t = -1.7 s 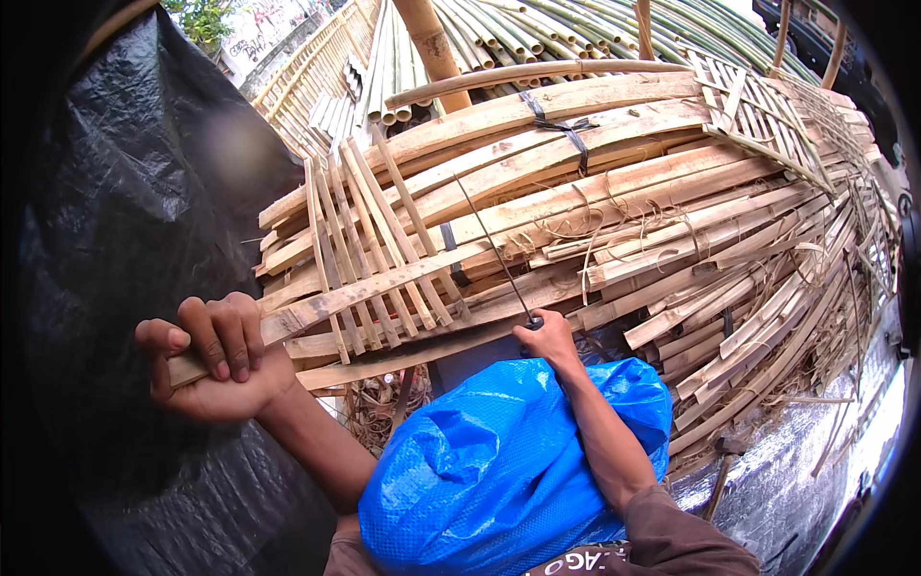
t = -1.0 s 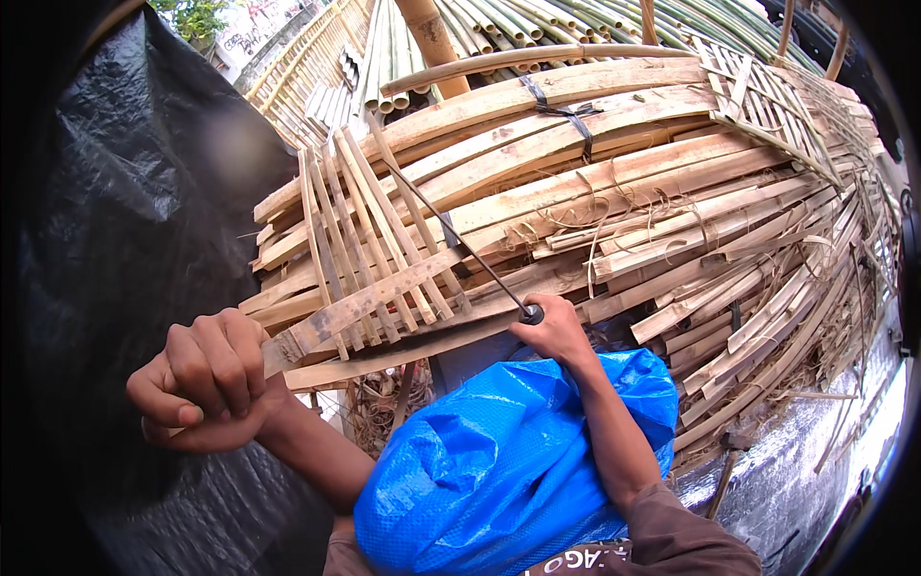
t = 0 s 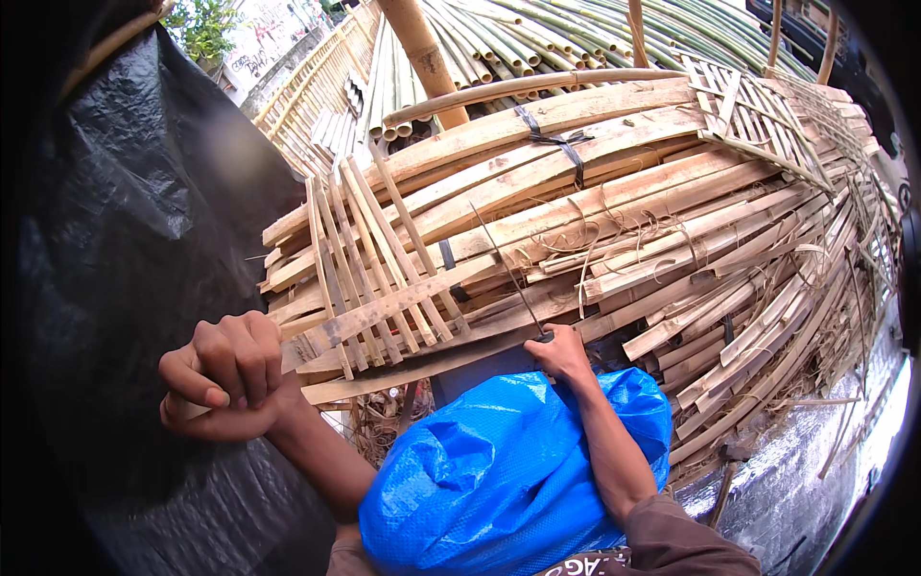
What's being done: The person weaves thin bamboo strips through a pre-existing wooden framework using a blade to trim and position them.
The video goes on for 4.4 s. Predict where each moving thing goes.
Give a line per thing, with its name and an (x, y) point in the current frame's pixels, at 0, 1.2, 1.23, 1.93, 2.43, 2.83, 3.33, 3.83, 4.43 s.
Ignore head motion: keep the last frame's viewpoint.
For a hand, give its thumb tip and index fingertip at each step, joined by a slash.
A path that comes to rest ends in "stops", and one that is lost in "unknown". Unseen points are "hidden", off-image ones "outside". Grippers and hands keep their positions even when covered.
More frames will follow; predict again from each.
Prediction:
tapered bamboo strip: (367, 315) (349, 313) (348, 315) (342, 315) (332, 310) (332, 314) (329, 314) (323, 322) (324, 332)
machete with black handle: (511, 276) (502, 274) (493, 273) (505, 273) (480, 267) (490, 264) (479, 265) (430, 294) (429, 273)
left hand: (166, 383)/(214, 407) (171, 362)/(198, 384) (170, 364)/(197, 386) (170, 354)/(195, 374) (158, 343)/(172, 332) (159, 350)/(176, 340) (161, 363)/(179, 345) (166, 367)/(187, 352) (174, 387)/(201, 380)
right hand: (530, 341)/(540, 339) (520, 350)/(529, 345) (518, 351)/(527, 345) (524, 344)/(533, 341) (510, 346)/(519, 337) (511, 345)/(521, 341) (503, 349)/(513, 346) (486, 364)/(497, 356) (487, 361)/(500, 354)

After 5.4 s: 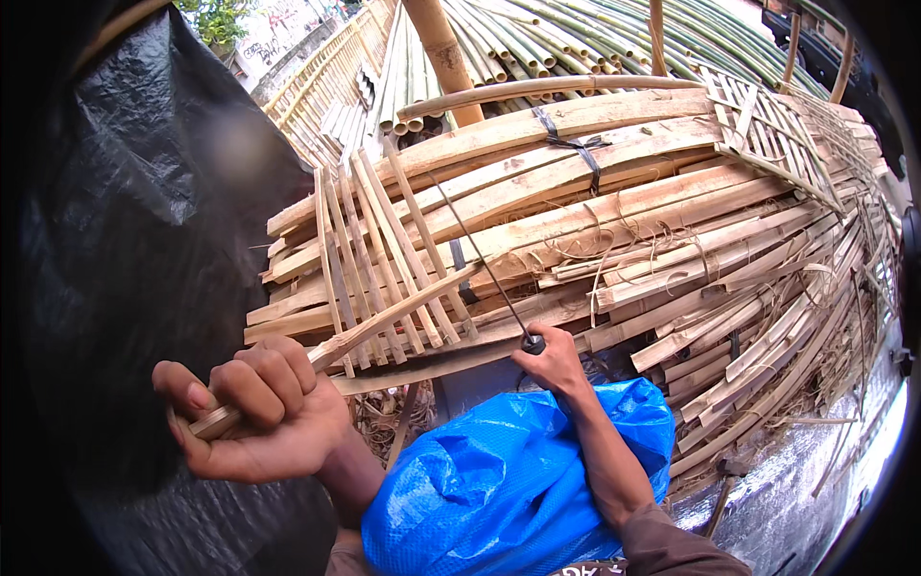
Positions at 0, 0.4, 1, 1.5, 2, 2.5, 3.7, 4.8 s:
machete with black handle: (484, 264) (510, 268) (476, 274) (436, 288) (487, 267) (512, 268) (468, 276) (354, 305)
left hand: (176, 412)/(205, 398) (172, 392)/(200, 382) (163, 383)/(202, 382) (163, 378)/(220, 397) (156, 382)/(216, 390) (156, 378)/(217, 389) (158, 373)/(212, 388) (166, 410)/(215, 407)
right hand: (515, 355)/(525, 348) (525, 345)/(534, 343) (516, 357)/(524, 351) (506, 358)/(514, 347) (513, 352)/(524, 348) (523, 348)/(533, 348) (514, 353)/(524, 350) (460, 383)/(473, 363)

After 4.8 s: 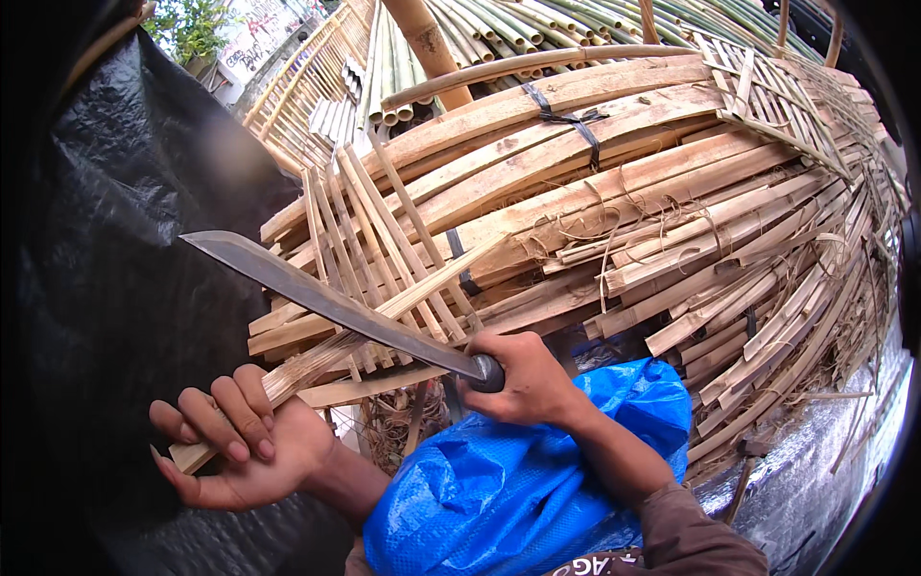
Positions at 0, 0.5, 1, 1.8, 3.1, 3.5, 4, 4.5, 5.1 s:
tapered bamboo strip: (334, 350) (325, 349) (304, 357) (350, 326) (311, 263) (334, 186) (329, 202) (322, 212) (315, 220)
machete with black handle: (345, 312) (417, 280) (482, 253) (485, 248) (511, 254) (515, 248) (523, 254) (490, 224) (489, 224)
left hand: (157, 455)/(204, 446) (175, 439)/(221, 437) (174, 425)/(218, 412) (167, 434)/(216, 427) (123, 279)/(174, 283) (137, 120)/(191, 130) (134, 148)/(186, 157) (123, 175)/(173, 179) (122, 193)/(170, 198)
right hand: (465, 386)/(477, 362) (494, 356)/(504, 343) (528, 332)/(544, 330) (522, 330)/(537, 322) (524, 355)/(550, 310) (535, 341)/(552, 319) (547, 337)/(559, 321) (521, 331)/(539, 310) (521, 328)/(536, 307)

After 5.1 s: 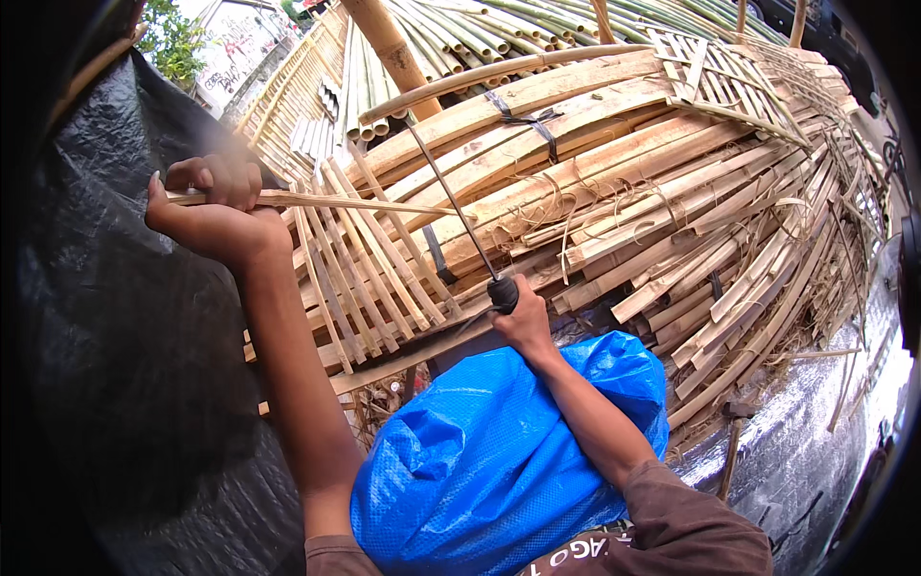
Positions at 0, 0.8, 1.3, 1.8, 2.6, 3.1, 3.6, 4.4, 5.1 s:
tapered bamboo strip: (317, 200) (328, 200) (326, 204) (323, 202) (327, 199) (336, 197) (337, 203) (328, 195) (329, 197)
machete with black handle: (460, 216) (484, 235) (494, 241) (490, 236) (494, 238) (487, 233) (485, 239) (476, 203) (486, 233)
left hand: (160, 177)/(204, 181) (144, 192)/(208, 174) (148, 198)/(208, 180) (158, 188)/(209, 198) (153, 187)/(208, 198) (156, 184)/(211, 195) (157, 189)/(213, 199) (151, 190)/(199, 197) (144, 190)/(210, 196)
right hand: (496, 307)/(509, 288) (506, 320)/(524, 303) (511, 317)/(526, 305) (511, 312)/(526, 298) (510, 313)/(525, 301) (507, 309)/(519, 293) (506, 316)/(521, 301) (498, 303)/(514, 287) (507, 313)/(521, 298)

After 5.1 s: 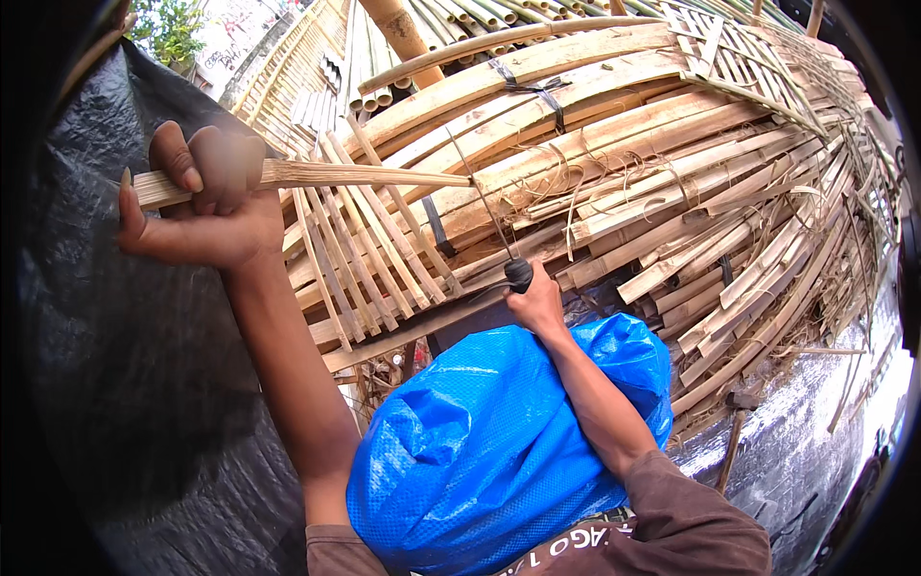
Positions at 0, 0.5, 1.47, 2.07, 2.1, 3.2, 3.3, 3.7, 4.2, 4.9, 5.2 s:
tapered bamboo strip: (305, 174) (304, 171) (299, 179) (293, 183) (295, 180) (299, 187) (298, 184) (302, 183) (307, 180) (336, 182) (329, 195)
machete with black handle: (486, 206) (472, 181) (481, 189) (488, 173) (490, 173) (489, 204) (487, 198) (493, 208) (493, 203) (466, 188) (482, 189)
left hand: (112, 188)/(180, 184) (118, 190)/(174, 185) (123, 188)/(183, 185) (114, 193)/(172, 186) (117, 189)/(174, 184) (123, 201)/(176, 199) (121, 211)/(174, 205) (124, 197)/(177, 195) (125, 204)/(181, 201) (124, 244)/(192, 233) (119, 283)/(194, 264)

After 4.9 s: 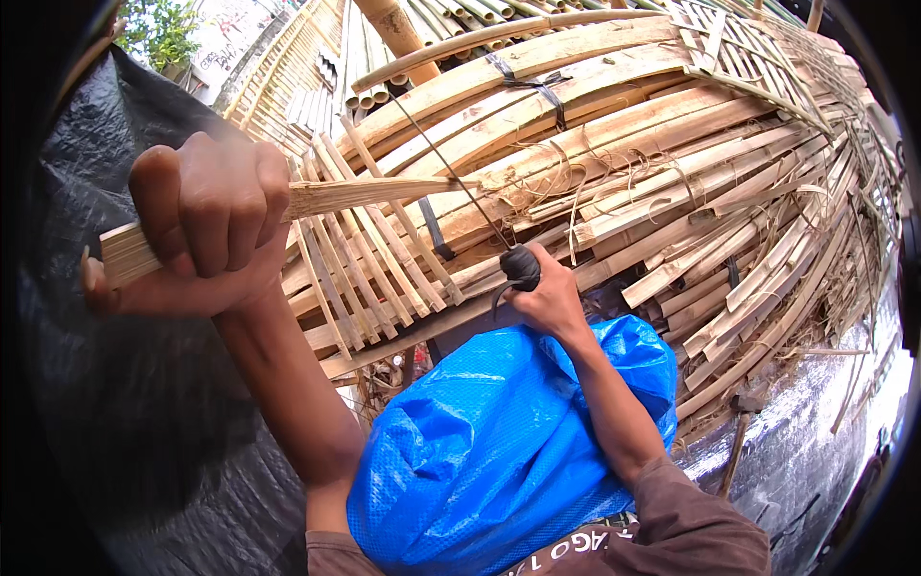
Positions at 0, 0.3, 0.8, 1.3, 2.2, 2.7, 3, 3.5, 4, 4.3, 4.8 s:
tapered bamboo strip: (317, 197) (309, 213) (371, 264) (348, 273) (368, 275) (343, 258) (245, 208) (260, 263) (290, 278) (283, 288) (295, 286)
machete with black handle: (465, 189) (482, 189) (451, 201) (450, 201) (441, 211) (475, 200) (435, 167) (281, 238) (278, 235) (369, 214) (365, 220)
left hand: (93, 286)/(167, 260) (93, 327)/(170, 295) (201, 480)/(247, 409) (179, 470)/(232, 400) (192, 487)/(250, 419) (155, 444)/(224, 384) (102, 249)/(133, 226) (124, 294)/(73, 282) (147, 329)/(77, 336) (156, 357)/(80, 365) (147, 373)/(69, 368)
right hand: (504, 289)/(518, 263) (515, 281)/(525, 261) (509, 296)/(516, 271) (513, 299)/(515, 272) (511, 306)/(518, 278) (519, 296)/(530, 274) (488, 314)/(497, 278) (399, 410)/(406, 345) (402, 392)/(405, 338) (444, 343)/(459, 302) (459, 341)/(469, 298)

